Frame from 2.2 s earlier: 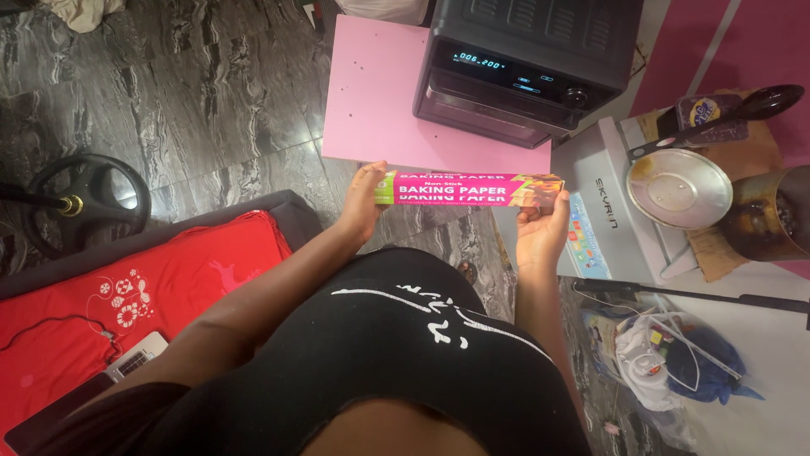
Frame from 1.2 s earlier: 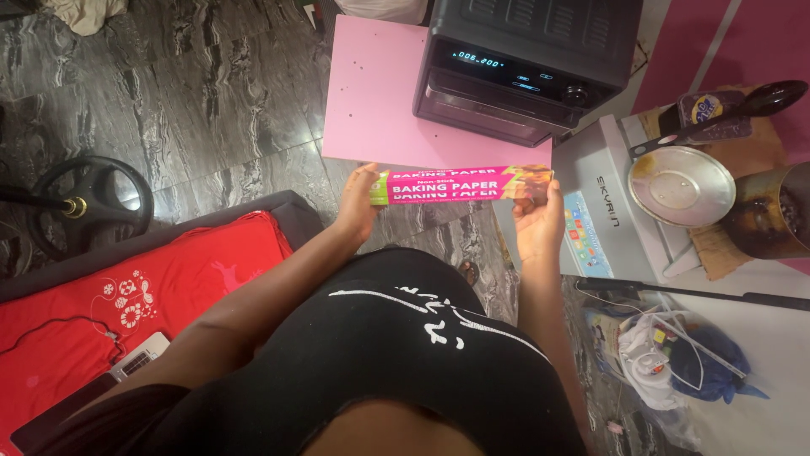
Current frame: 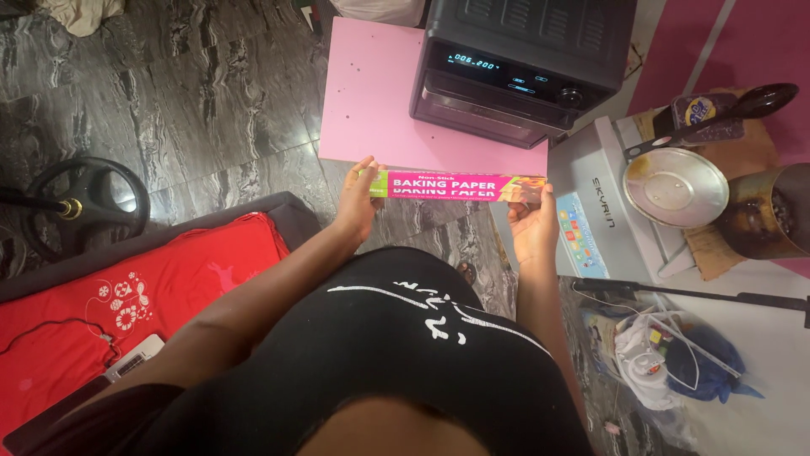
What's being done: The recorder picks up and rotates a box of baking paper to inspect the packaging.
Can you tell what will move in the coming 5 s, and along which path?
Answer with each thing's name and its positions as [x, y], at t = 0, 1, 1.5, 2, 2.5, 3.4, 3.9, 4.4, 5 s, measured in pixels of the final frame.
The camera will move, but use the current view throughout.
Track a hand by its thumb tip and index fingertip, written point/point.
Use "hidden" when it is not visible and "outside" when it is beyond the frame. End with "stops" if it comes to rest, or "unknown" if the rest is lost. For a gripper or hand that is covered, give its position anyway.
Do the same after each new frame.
pink baking paper box: [458, 186] [452, 206] [457, 196] [459, 190] [460, 190] [459, 192] [459, 192] [454, 188] [451, 190]
right hand: [551, 186]/[532, 185] [535, 220]/[518, 210] [545, 200]/[528, 196] [553, 188]/[535, 186] [555, 186]/[536, 185] [551, 191]/[534, 188] [552, 190]/[534, 189] [548, 195]/[530, 192] [546, 195]/[527, 193]

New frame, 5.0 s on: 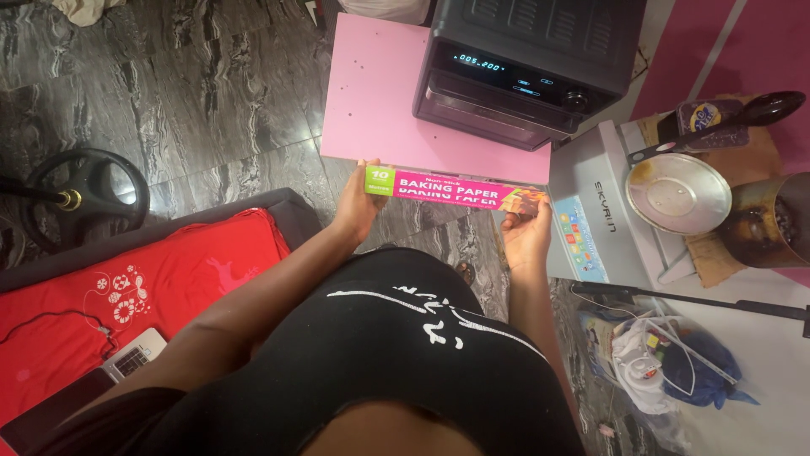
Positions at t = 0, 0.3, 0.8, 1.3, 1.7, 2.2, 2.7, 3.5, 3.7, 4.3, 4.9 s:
pink baking paper box: [454, 191] [453, 191] [453, 195] [455, 203] [459, 208] [488, 183] [493, 180] [486, 171] [495, 174] [474, 202] [442, 216]
left hand: [361, 165]/[379, 162] [358, 162]/[376, 159] [366, 169]/[375, 160] [379, 179]/[381, 166] [388, 211]/[393, 185] [436, 243]/[437, 220] [441, 257]/[442, 213] [437, 248]/[441, 219] [436, 243]/[437, 216] [396, 200]/[413, 185] [378, 174]/[381, 150]
right hand: [549, 198]/[530, 196] [547, 198]/[528, 197] [544, 201]/[527, 197] [528, 208]/[525, 205] [535, 205]/[535, 203] [453, 215]/[464, 194] [436, 223]/[446, 210] [431, 235]/[436, 212] [440, 228]/[446, 211] [546, 211]/[527, 199] [519, 228]/[519, 217]

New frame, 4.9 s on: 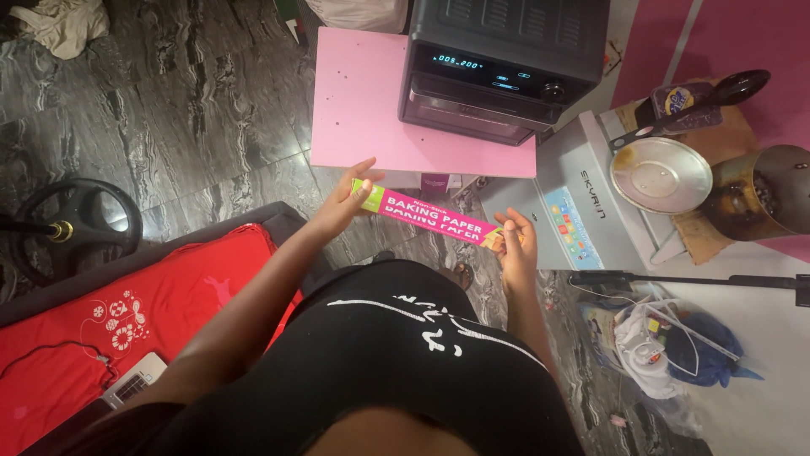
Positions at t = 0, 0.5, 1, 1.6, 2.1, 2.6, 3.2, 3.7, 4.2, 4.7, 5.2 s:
pink baking paper box: [434, 218] [448, 211] [466, 205] [482, 207] [500, 201] [495, 204] [489, 207] [489, 205] [470, 204] [475, 203] [453, 194]
left hand: [367, 182]/[369, 158] [368, 178]/[376, 172] [378, 180]/[383, 158] [401, 185]/[402, 182] [423, 197]/[420, 192] [416, 201]/[414, 191] [412, 204]/[410, 195] [414, 202]/[411, 196] [396, 186]/[392, 164] [405, 185]/[402, 161] [385, 160]/[380, 139]
right hand: [510, 224]/[510, 212] [531, 229]/[540, 212] [539, 225]/[568, 204] [552, 223]/[579, 209] [572, 211]/[595, 191] [564, 209]/[588, 192] [567, 210]/[581, 197] [566, 210]/[579, 196] [547, 211]/[560, 202] [547, 214]/[553, 207] [521, 218]/[521, 210]

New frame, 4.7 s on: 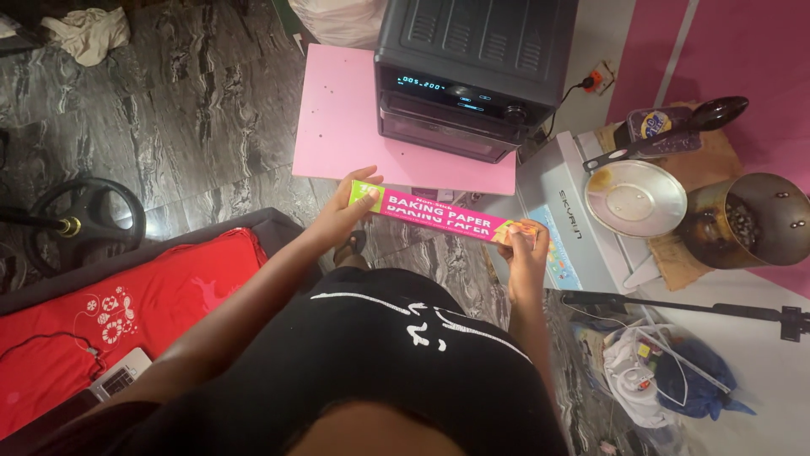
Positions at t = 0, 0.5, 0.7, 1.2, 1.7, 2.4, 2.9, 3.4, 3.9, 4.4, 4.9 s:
pink baking paper box: [443, 215] [422, 205] [421, 207] [426, 212] [434, 220] [434, 219] [435, 220] [436, 223] [438, 222] [471, 218] [494, 205]
left hand: [371, 193]/[373, 170] [352, 168]/[352, 148] [347, 167]/[346, 148] [361, 178]/[354, 144] [376, 206]/[366, 167] [371, 204]/[362, 167] [376, 205]/[371, 176] [371, 201]/[368, 170] [371, 214]/[360, 189] [394, 227]/[387, 206] [407, 261]/[418, 225]
right hand: [516, 230]/[523, 223] [490, 232]/[492, 225] [488, 234]/[489, 225] [498, 235]/[497, 227] [506, 237]/[508, 227] [504, 236]/[507, 227] [505, 236]/[508, 228] [505, 238]/[509, 228] [503, 233]/[511, 222] [505, 217]/[514, 209] [435, 245]/[450, 214]

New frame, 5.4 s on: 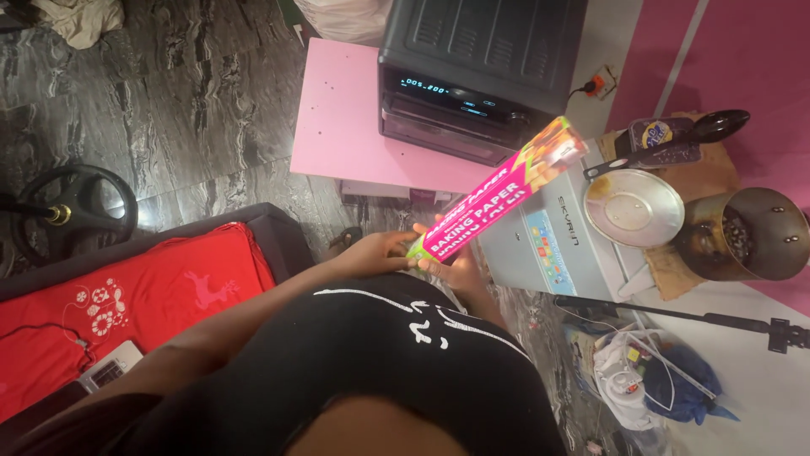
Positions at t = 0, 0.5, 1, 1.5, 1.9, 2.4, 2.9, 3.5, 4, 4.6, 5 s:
pink baking paper box: [496, 198] [516, 197] [441, 191] [432, 191] [477, 194] [489, 203] [509, 216] [521, 214] [500, 200] [491, 191] [454, 183]
left hand: [410, 264]/[418, 233] [409, 247]/[414, 212] [423, 253]/[430, 222] [422, 259]/[425, 228] [430, 260]/[439, 221] [417, 250]/[427, 238] [409, 236]/[422, 234] [409, 241]/[420, 238] [412, 262]/[416, 247] [414, 255]/[418, 245] [418, 259]/[424, 255]
right hand: [423, 262]/[440, 217] [453, 254]/[460, 230] [427, 273]/[443, 227] [418, 278]/[434, 228] [425, 272]/[439, 242] [427, 263]/[435, 238] [430, 256]/[437, 238] [427, 258]/[432, 242] [421, 271]/[431, 241] [425, 265]/[439, 238] [426, 269]/[443, 234]

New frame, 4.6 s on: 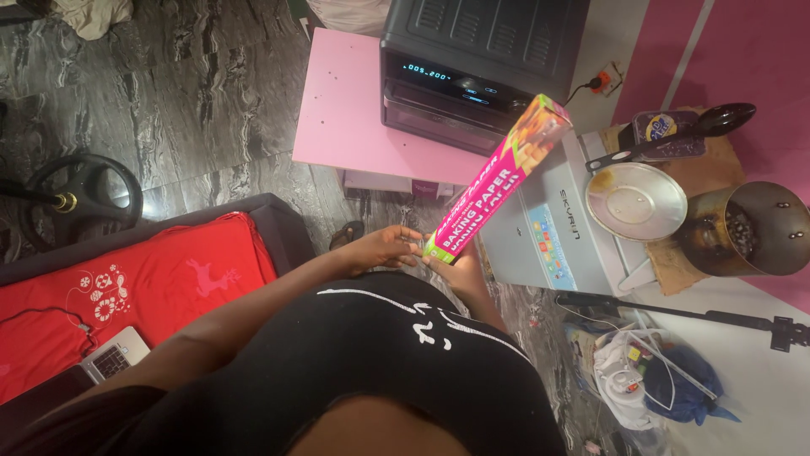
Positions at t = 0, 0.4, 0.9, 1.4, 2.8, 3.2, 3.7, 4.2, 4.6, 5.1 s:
pink baking paper box: [494, 185] [456, 176] [464, 179] [413, 202] [434, 219] [438, 227] [462, 225] [457, 212] [456, 208] [425, 192]
left hand: [415, 249]/[419, 239] [419, 253]/[425, 249] [420, 254]/[426, 250] [415, 233]/[413, 206] [373, 192]/[361, 173] [382, 198]/[374, 188] [389, 228]/[383, 176] [390, 208]/[378, 158] [380, 195]/[375, 160] [402, 151]/[386, 105]
right hand: [426, 259]/[440, 231] [427, 263]/[445, 228] [427, 263]/[443, 232] [427, 277]/[439, 243] [510, 239]/[489, 243] [524, 238]/[512, 228] [535, 239]/[546, 220] [536, 235]/[546, 213] [533, 228]/[549, 205] [438, 266]/[448, 231]

